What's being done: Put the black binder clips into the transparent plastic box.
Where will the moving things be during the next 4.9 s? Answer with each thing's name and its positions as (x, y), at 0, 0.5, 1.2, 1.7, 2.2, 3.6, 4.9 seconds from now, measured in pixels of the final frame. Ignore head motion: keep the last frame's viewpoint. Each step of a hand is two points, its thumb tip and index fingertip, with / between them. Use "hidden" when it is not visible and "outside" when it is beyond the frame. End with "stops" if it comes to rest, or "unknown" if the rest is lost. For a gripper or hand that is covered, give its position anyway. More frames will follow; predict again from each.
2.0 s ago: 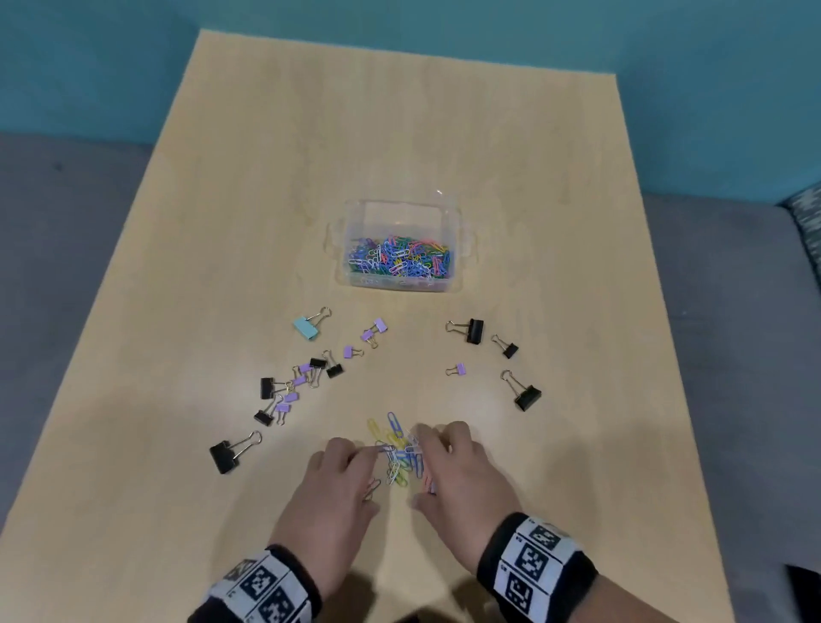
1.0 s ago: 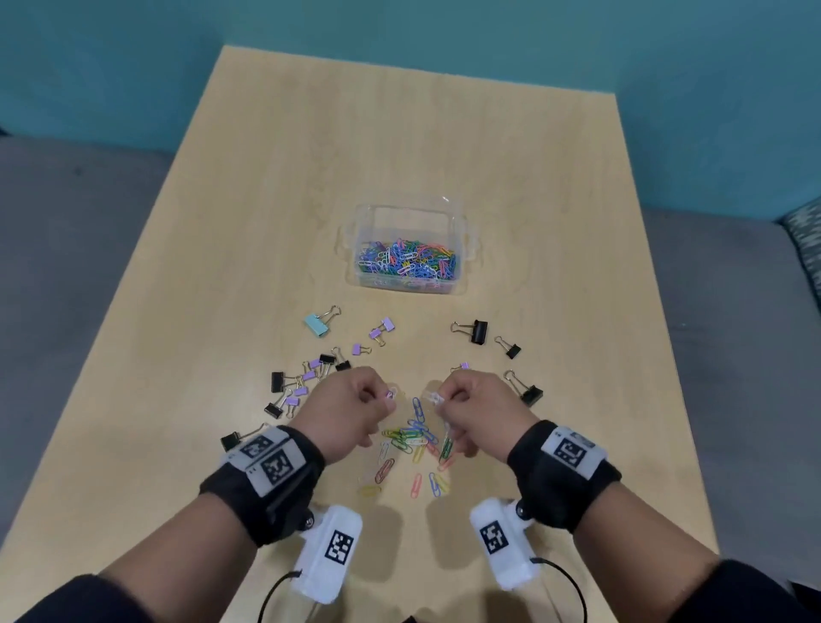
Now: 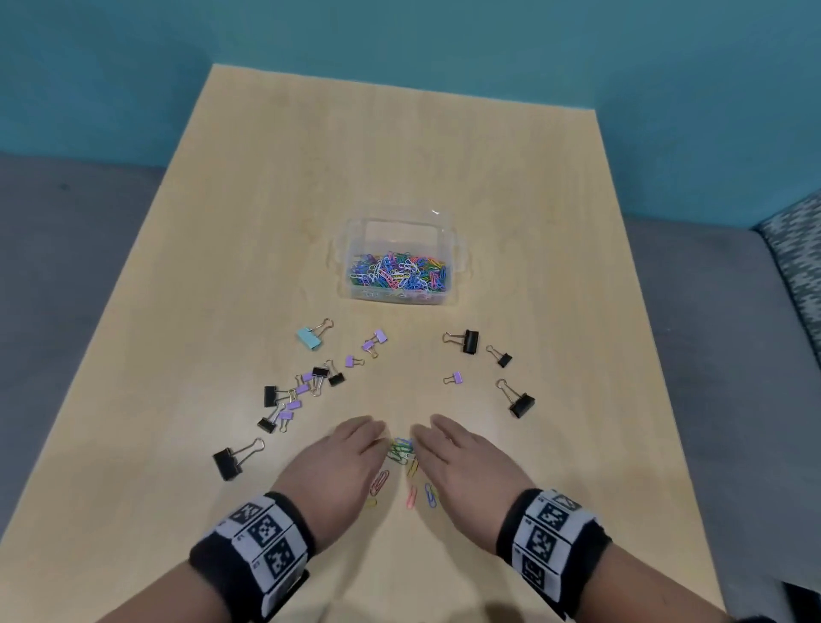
left hand: (360, 485)/(385, 451) (381, 482)/(386, 433) (387, 440)/(382, 446) (383, 402)/(373, 404) (391, 250)/(389, 241) (374, 486)/(393, 445) (379, 465)/(385, 465)
right hand: (452, 494)/(421, 450) (409, 490)/(416, 434) (434, 448)/(430, 450) (446, 413)/(442, 414) (422, 256)/(422, 242) (435, 480)/(410, 418) (441, 472)/(425, 460)

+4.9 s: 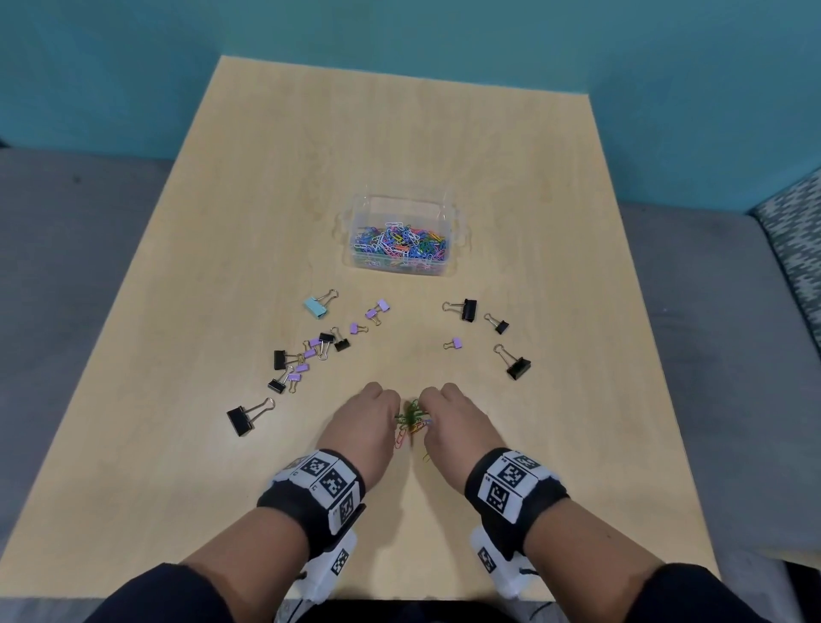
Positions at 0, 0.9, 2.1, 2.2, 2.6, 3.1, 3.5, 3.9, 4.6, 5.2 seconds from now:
bunch of colored paper clips: (410, 419) (415, 419) (425, 426) (425, 426) (427, 429) (424, 424) (422, 428) (426, 425) (421, 422) (418, 364)
left hand: (384, 422)/(389, 421) (385, 412)/(388, 416) (382, 418)/(388, 393) (383, 433)/(395, 399) (407, 428)/(415, 407) (411, 425)/(420, 420) (395, 421)/(403, 415) (410, 422)/(407, 416) (392, 417)/(397, 425) (379, 364)/(380, 358)
right hand: (442, 427)/(427, 416) (432, 410)/(436, 416) (443, 445)/(444, 398) (437, 461)/(439, 400) (444, 437)/(442, 419) (436, 427)/(435, 422) (450, 425)/(442, 418) (433, 429)/(436, 421) (441, 417)/(441, 420) (461, 363)/(463, 359)

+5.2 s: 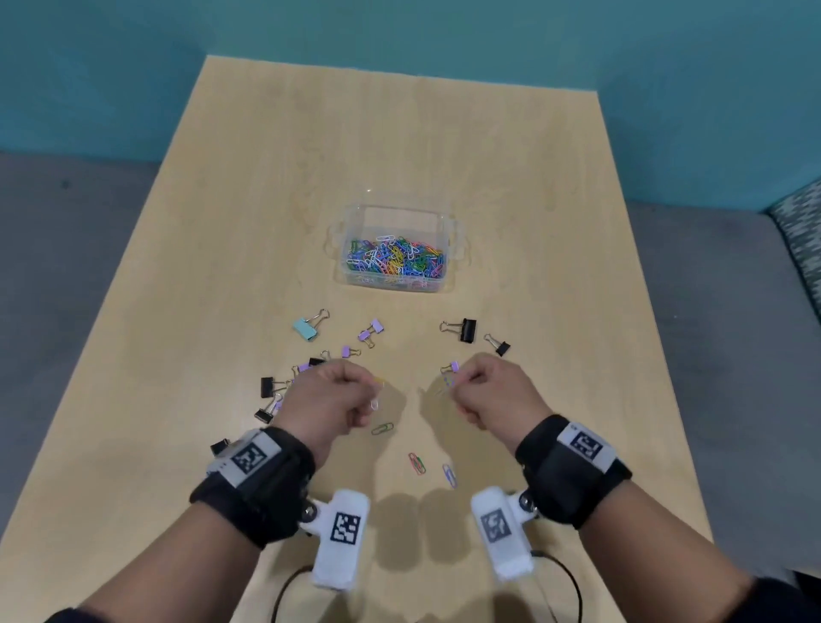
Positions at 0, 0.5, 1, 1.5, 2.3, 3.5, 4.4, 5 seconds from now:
large black binder clip: (221, 447) (221, 447) (221, 447) (221, 447) (221, 447) hidden (234, 450) (202, 436)
large black binder clip: (519, 392) (519, 392) (519, 392) (519, 392) (519, 392) (519, 392) (512, 395) (538, 379)
bunch of colored paper clips: (413, 392) (409, 249) (397, 258) stops
left hand: (370, 396)/(371, 391) (385, 243)/(383, 236) (380, 420)/(377, 417) (365, 443)/(386, 435) (406, 459)/(415, 456) (369, 224)/(375, 228) (262, 460)/(241, 429) (206, 410)/(209, 409)
right hand: (458, 394)/(460, 391) (432, 233)/(442, 230) (454, 399)/(442, 393) (470, 443)/(453, 431) (450, 464)/(453, 467) (443, 228)/(435, 240) (509, 401)/(515, 390) (519, 342)/(528, 357)

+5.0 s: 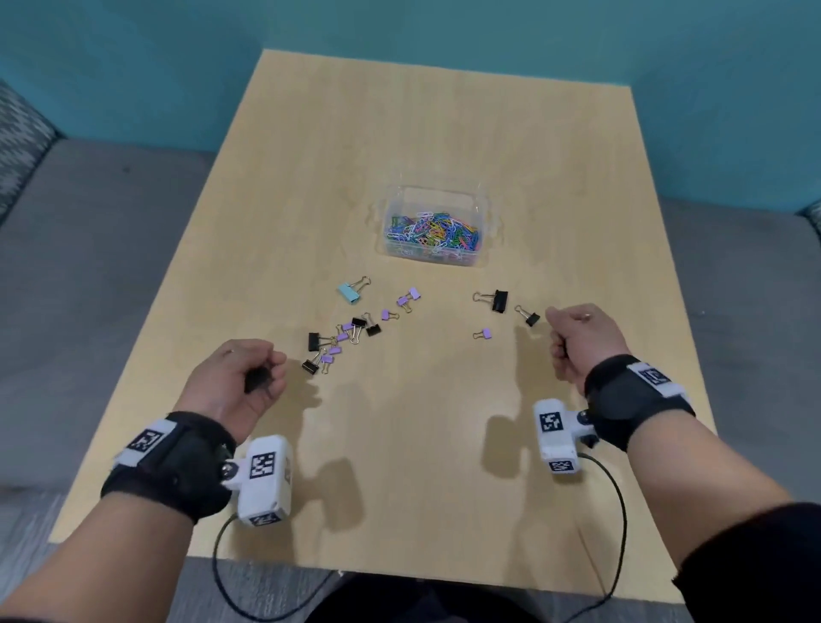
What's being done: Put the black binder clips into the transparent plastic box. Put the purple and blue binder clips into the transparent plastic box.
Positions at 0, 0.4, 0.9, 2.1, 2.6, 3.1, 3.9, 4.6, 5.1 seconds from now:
large black binder clip: (258, 378) (256, 370) (255, 360) (331, 217) (372, 205) (408, 195) stops
large black binder clip: (567, 344) (573, 339) (579, 333) (516, 205) (476, 202) (444, 201) stops
medium black binder clip: (498, 301) (498, 301) (498, 301) (518, 195) (484, 195) (456, 194) stops
small black binder clip: (531, 319) (532, 314) (571, 316) (513, 191) hidden hidden hidden hidden hidden
medium black binder clip: (316, 342) (316, 342) (316, 342) (335, 210) (389, 198) (433, 188) stops
small black binder clip: (310, 367) (311, 358) (265, 349) (336, 219) hidden hidden hidden hidden hidden
small purple binder clip: (413, 294) (413, 294) (413, 294) (413, 294) (413, 294) (413, 294) (413, 294) (412, 289) (441, 290)
left hand: (264, 353)/(267, 352) (329, 360)/(306, 356) (267, 333)/(276, 326) (346, 194)/(349, 194) (431, 171)/(434, 162) (347, 291)/(347, 282) (336, 344)/(337, 340) (367, 337)/(347, 330) (331, 334)/(344, 328)
right hand: (550, 309)/(559, 323) (520, 318)/(538, 317) (566, 312)/(566, 314) (506, 181)/(504, 185) (450, 182)/(455, 177) (484, 322)/(480, 304) (484, 340)/(477, 341) (426, 292)/(414, 279) (440, 285)/(451, 277)

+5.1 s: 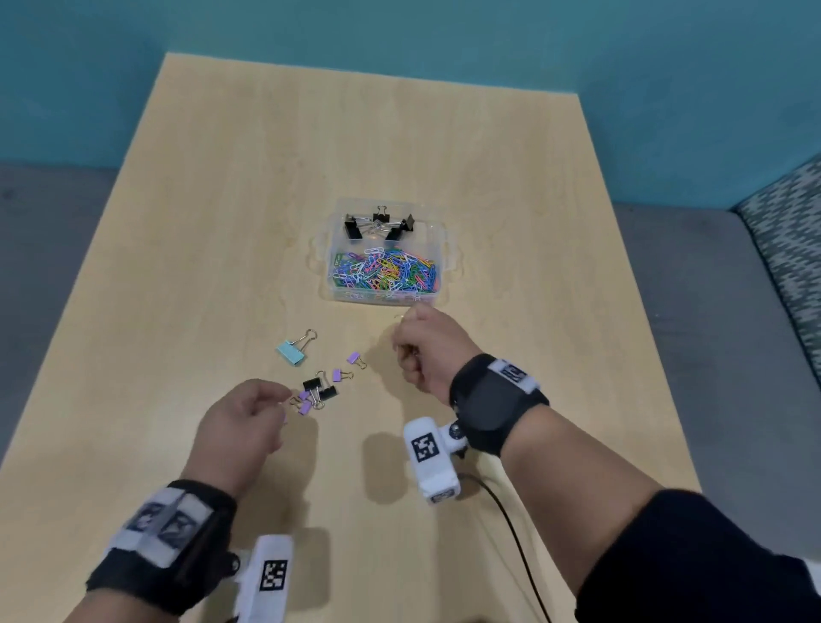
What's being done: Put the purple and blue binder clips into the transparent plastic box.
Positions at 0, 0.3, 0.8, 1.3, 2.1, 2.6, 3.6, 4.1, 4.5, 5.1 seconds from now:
small black binder clip: (327, 393) (327, 393) (327, 393) (327, 393) (327, 393) (327, 393) (327, 393) (327, 393) (327, 393) (325, 345)
light blue binder clip: (291, 352) (291, 352) (291, 352) (291, 352) (291, 352) (291, 352) (295, 351) (293, 348) (278, 384) hidden
small purple binder clip: hidden (417, 354) (415, 360) (412, 365) (415, 342) (418, 327) hidden hidden hidden hidden
small purple binder clip: (399, 344) (422, 346) hidden hidden hidden (410, 313) hidden hidden hidden hidden
small purple binder clip: (354, 358) (354, 358) hidden hidden hidden (409, 321) hidden hidden hidden hidden
small purple binder clip: (337, 375) (337, 375) (337, 375) (337, 375) (343, 377) (421, 329) hidden hidden hidden hidden
bunch of small purple binder clips: (290, 402) (252, 417) (258, 418) (264, 420) (325, 397) (341, 339) (370, 228) stops
left hand: (271, 411)/(287, 401) (254, 392)/(262, 381) (325, 401)/(306, 389) (273, 383)/(275, 386) (320, 397)/(309, 398) (296, 377)/(292, 384) (300, 343)/(297, 321) (294, 354)/(298, 338) (304, 353)/(287, 360) (331, 355)/(324, 358)
right hand: (398, 340)/(409, 333) (411, 324)/(408, 338) (352, 372)/(362, 358) (398, 350)/(386, 349) (342, 374)/(349, 364) (401, 283)/(390, 297) (339, 399)/(344, 375) (361, 393)/(339, 377) (394, 353)/(380, 348) (424, 214)/(431, 203)

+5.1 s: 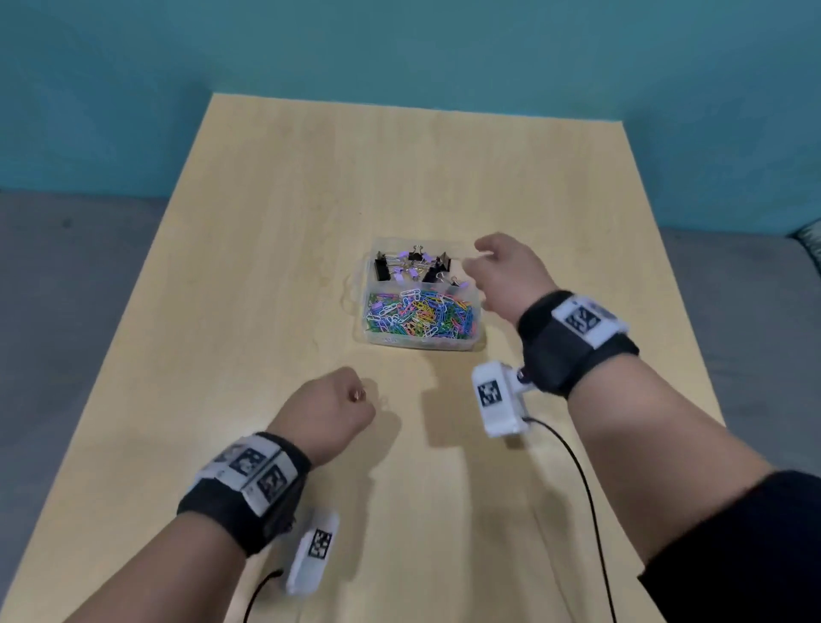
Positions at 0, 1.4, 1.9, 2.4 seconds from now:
left hand: (364, 406)/(357, 409) (372, 316)/(379, 315) (372, 312)/(379, 310) (376, 308)/(385, 305)
right hand: (464, 261)/(471, 247) (533, 486)/(554, 414) stops

